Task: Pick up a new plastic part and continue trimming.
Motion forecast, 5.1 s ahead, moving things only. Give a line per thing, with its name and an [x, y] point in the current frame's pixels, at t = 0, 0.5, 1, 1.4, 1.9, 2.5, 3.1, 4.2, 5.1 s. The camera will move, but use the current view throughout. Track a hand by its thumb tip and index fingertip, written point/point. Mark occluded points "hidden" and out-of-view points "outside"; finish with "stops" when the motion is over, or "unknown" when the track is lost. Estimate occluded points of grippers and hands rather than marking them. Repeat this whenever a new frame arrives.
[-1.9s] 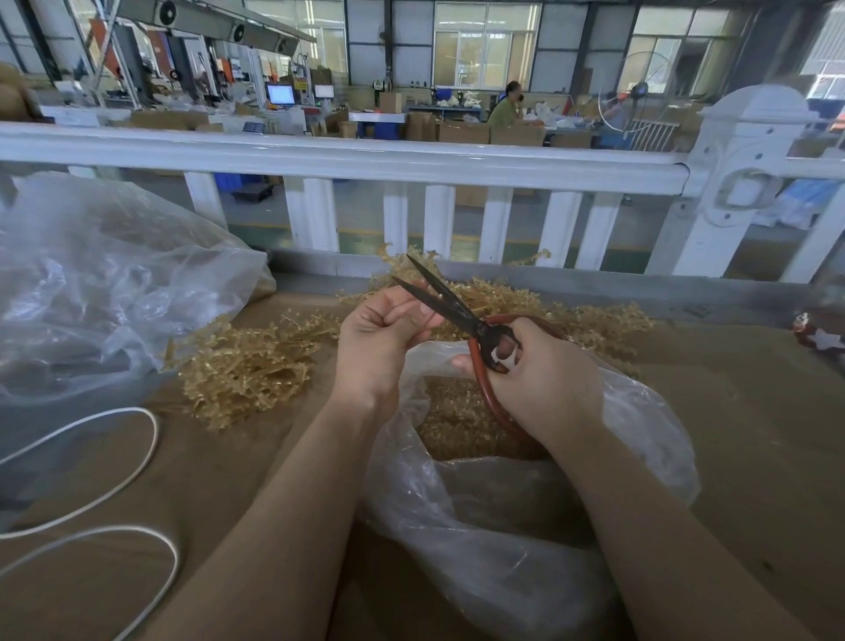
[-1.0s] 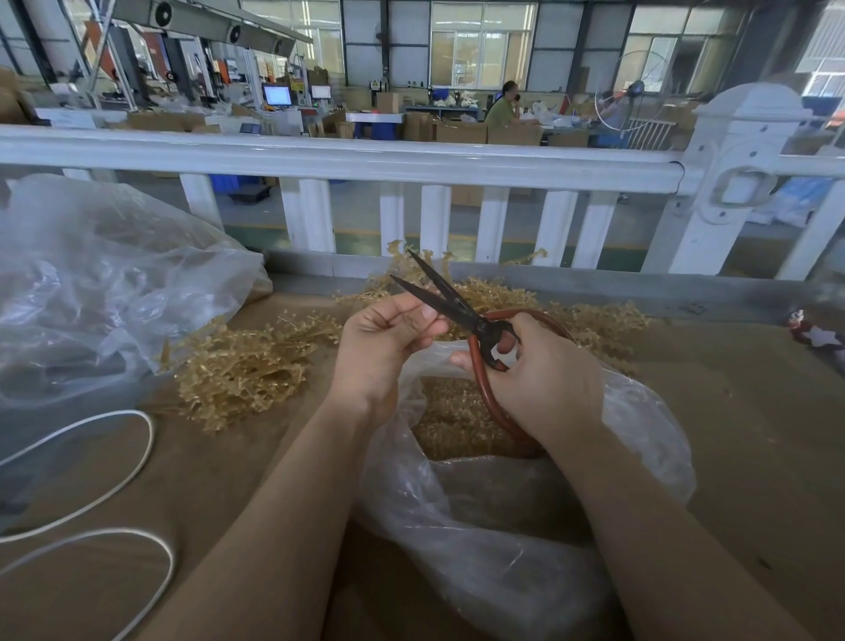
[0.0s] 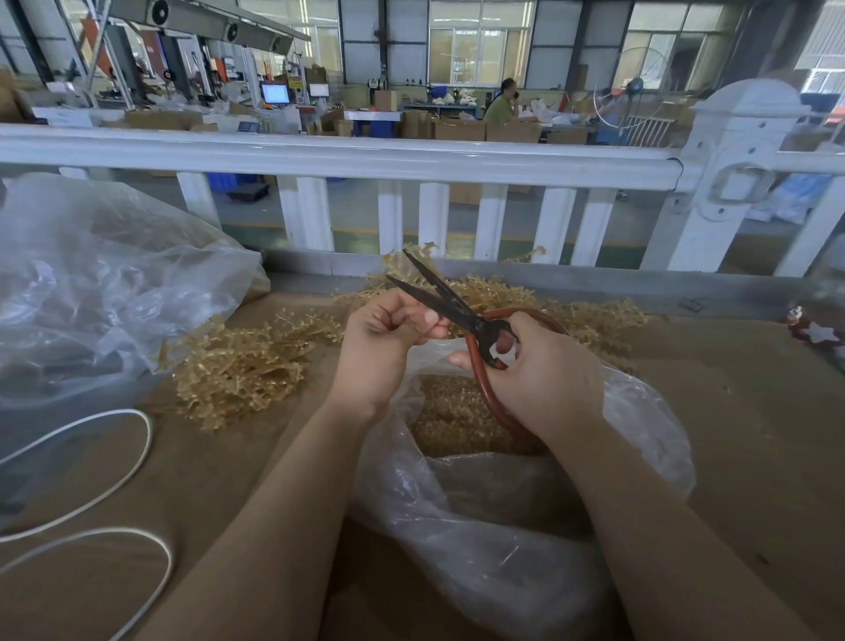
red-handled scissors: [478, 326] [479, 327] [476, 330] [493, 309] [485, 311] [478, 325] stops
gold plastic sprig: [430, 296] [432, 298] [425, 292] [447, 309] [447, 314] [438, 277] [424, 290] stops
left hand: [427, 315]/[439, 314] [430, 315]/[443, 311] [428, 308]/[433, 307] [458, 334]/[462, 330] [447, 313]/[453, 323] [420, 300]/[432, 310] [415, 303]/[432, 309] [410, 303]/[427, 308] [409, 298]/[421, 307]
right hand: [450, 351]/[491, 340] [456, 348]/[497, 349] [451, 344]/[480, 356] [462, 332]/[468, 348] [464, 339]/[473, 343] [445, 347]/[482, 329] [449, 351]/[496, 338] [451, 349]/[492, 339] [452, 349]/[500, 354]

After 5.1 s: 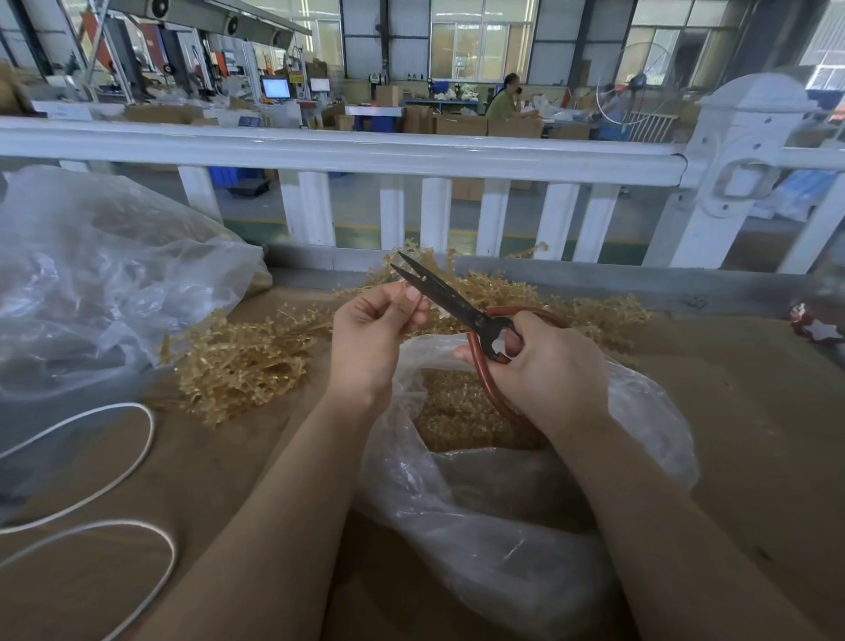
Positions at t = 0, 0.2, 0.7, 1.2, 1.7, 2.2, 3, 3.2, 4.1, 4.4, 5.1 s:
red-handled scissors: [482, 324] [483, 324] [486, 323] [494, 304] [483, 320] [481, 320] [477, 326] stops
gold plastic sprig: [425, 284] [427, 284] [429, 283] [449, 298] [444, 306] [434, 276] [429, 296] stops
left hand: [413, 293]/[425, 302] [414, 292]/[426, 302] [417, 296]/[429, 304] [455, 318]/[461, 321] [442, 311]/[444, 315] [417, 292]/[422, 304] [433, 311]/[440, 307] [432, 311]/[441, 306] [411, 294]/[426, 296] stops
right hand: [456, 344]/[504, 349] [454, 345]/[507, 352] [459, 346]/[506, 355] [466, 327]/[476, 333] [462, 337]/[471, 340] [449, 343]/[479, 320] [443, 351]/[484, 335] [442, 352]/[484, 338] [451, 349]/[491, 337] stops

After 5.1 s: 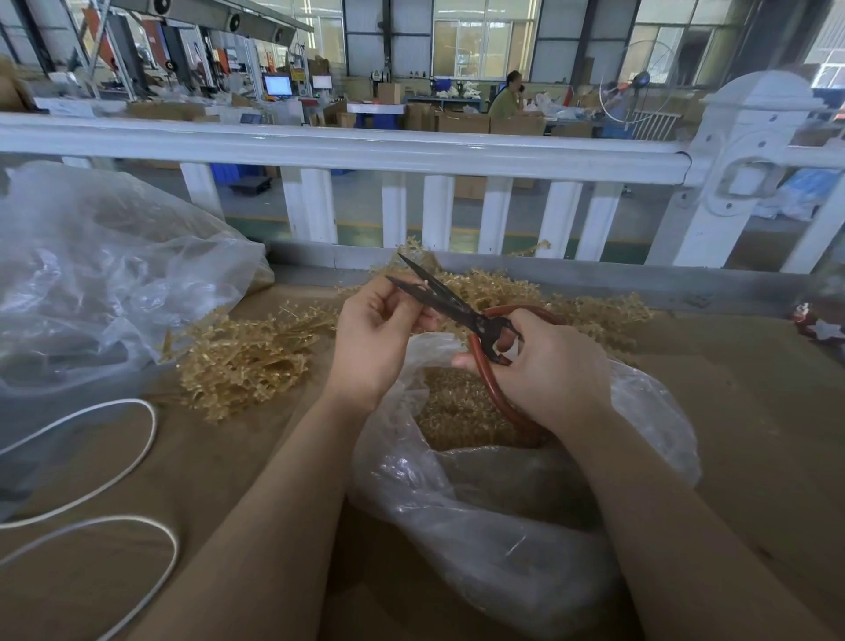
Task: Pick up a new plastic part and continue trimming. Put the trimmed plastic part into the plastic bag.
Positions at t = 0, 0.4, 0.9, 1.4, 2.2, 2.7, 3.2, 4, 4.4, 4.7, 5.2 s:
red-handled scissors: [482, 325] [481, 325] [477, 327] [517, 301] [508, 303] [504, 309] [499, 316] [499, 313] [519, 293] [538, 282] [577, 272]
gold plastic sprig: [426, 296] [424, 295] [421, 296] [420, 306] [297, 286] [265, 316] [230, 348] stops
gold plastic sprig: hidden hidden hidden hidden hidden hidden [381, 315] [390, 279] [426, 269] [470, 282] [471, 288]
left hand: [415, 294]/[431, 291] [411, 295]/[425, 298] [405, 288]/[420, 288] [367, 274]/[379, 274] [249, 261]/[259, 258] [208, 314]/[175, 302] [390, 342]/[387, 313] [369, 282]/[338, 294] [405, 276]/[372, 271] [451, 304]/[423, 278] [442, 320]/[440, 289]
right hand: [452, 350]/[490, 333] [453, 349]/[489, 338] [447, 350]/[487, 343] [487, 318]/[518, 351] [484, 324]/[503, 343] [475, 328]/[504, 351] [472, 334]/[494, 346] [470, 330]/[498, 347] [491, 301]/[496, 345] [511, 296]/[498, 320] [543, 277]/[521, 304]

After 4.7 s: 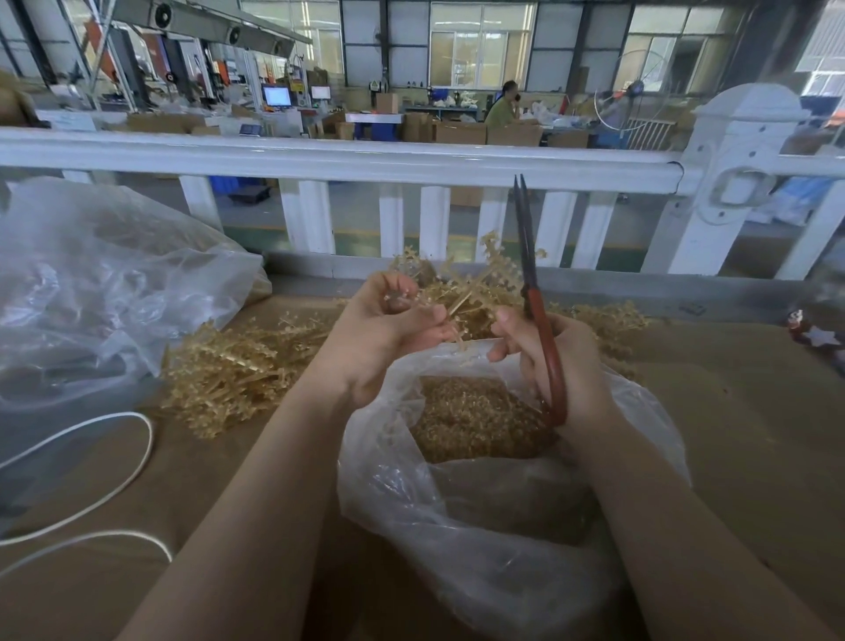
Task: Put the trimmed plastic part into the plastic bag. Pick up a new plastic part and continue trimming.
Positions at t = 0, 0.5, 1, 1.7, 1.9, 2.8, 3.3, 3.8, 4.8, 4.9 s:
red-handled scissors: [532, 293] [570, 283] [535, 285] [517, 293] [516, 293] [476, 339] stops
gold plastic sprig: [465, 293] [466, 299] [452, 318] [444, 330] [441, 328] [395, 320] [396, 322] stops
left hand: [446, 316]/[418, 290] [437, 332]/[435, 301] [479, 330]/[477, 321] [477, 333]/[477, 340] [473, 329]/[474, 329] [421, 319]/[415, 322] [420, 319]/[424, 320] [419, 322]/[429, 324] [427, 332]/[434, 329] [425, 332]/[433, 332]
right hand: [505, 307]/[493, 331] [537, 288]/[516, 314] [490, 308]/[490, 331] [476, 313]/[477, 331] [476, 315]/[472, 331] [449, 363]/[471, 342] [448, 363]/[475, 341] [443, 369]/[486, 360] stops

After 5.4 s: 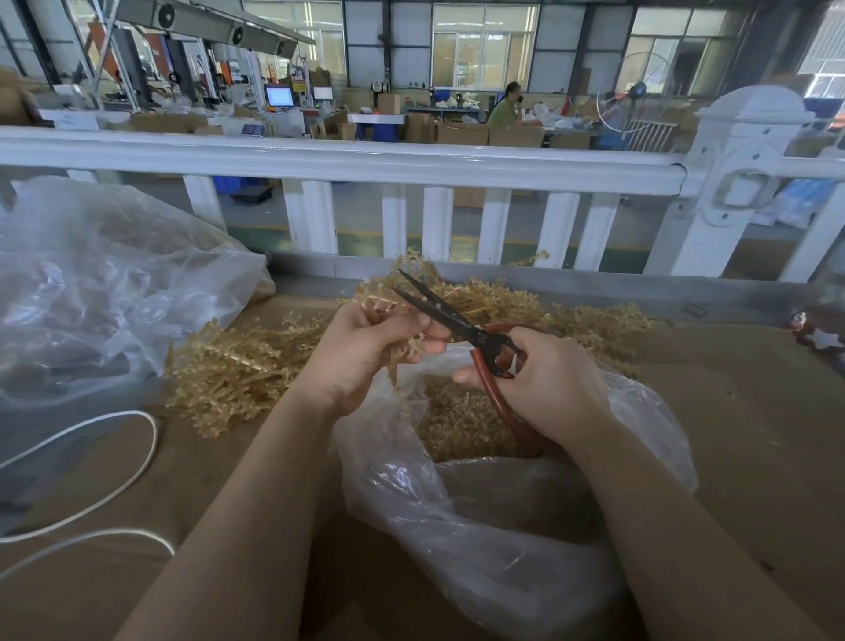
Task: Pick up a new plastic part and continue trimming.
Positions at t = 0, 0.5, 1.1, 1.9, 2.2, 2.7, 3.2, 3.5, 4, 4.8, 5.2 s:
gold plastic sprig: [401, 330] [402, 344] [407, 345] [406, 346] [410, 348] [411, 349] [411, 347] [414, 349] [419, 351] stops
left hand: [428, 317]/[440, 318] [422, 339]/[432, 333] [432, 349]/[443, 344] [416, 320]/[430, 327] [428, 326]/[440, 336] [430, 326]/[441, 339] [428, 322]/[432, 319] [430, 330]/[446, 330] [425, 312]/[436, 318] [426, 317]/[444, 327] [435, 327]/[456, 338]
right hand: [455, 372]/[493, 366] [456, 376]/[493, 363] [451, 379]/[488, 365] [453, 374]/[488, 363] [453, 373]/[486, 357] [452, 376]/[479, 361] [452, 371]/[489, 357] [452, 364]/[491, 355] [467, 351]/[489, 349] stops

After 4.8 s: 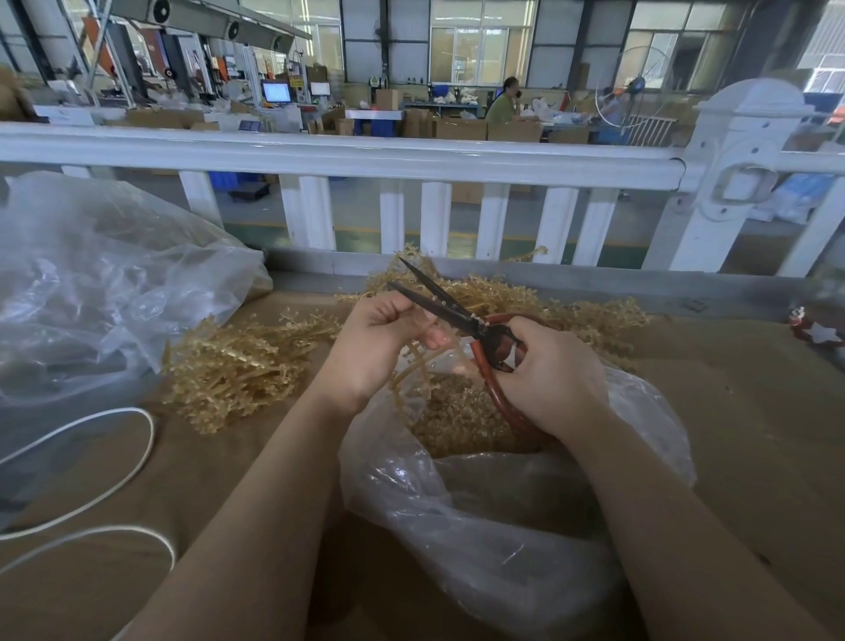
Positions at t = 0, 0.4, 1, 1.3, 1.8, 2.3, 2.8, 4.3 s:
red-handled scissors: [481, 330] [482, 331] [482, 328] [483, 329] [494, 316] [506, 302] [565, 275] [483, 328]
gold plastic sprig: [420, 345] [422, 349] [423, 347] [423, 347] [436, 343] [469, 320] [480, 301] [409, 277]
left hand: [424, 312]/[442, 322] [433, 322]/[454, 333] [430, 313]/[451, 328] [431, 311]/[453, 318] [434, 308]/[451, 320] [464, 311]/[463, 292] [471, 316]/[470, 346] [437, 307]/[439, 303]
right hand: [471, 344]/[486, 339] [470, 344]/[491, 340] [473, 344]/[490, 339] [475, 344]/[493, 344] [472, 338]/[484, 355] [477, 331]/[478, 339] [519, 293]/[510, 311] [451, 354]/[484, 331]

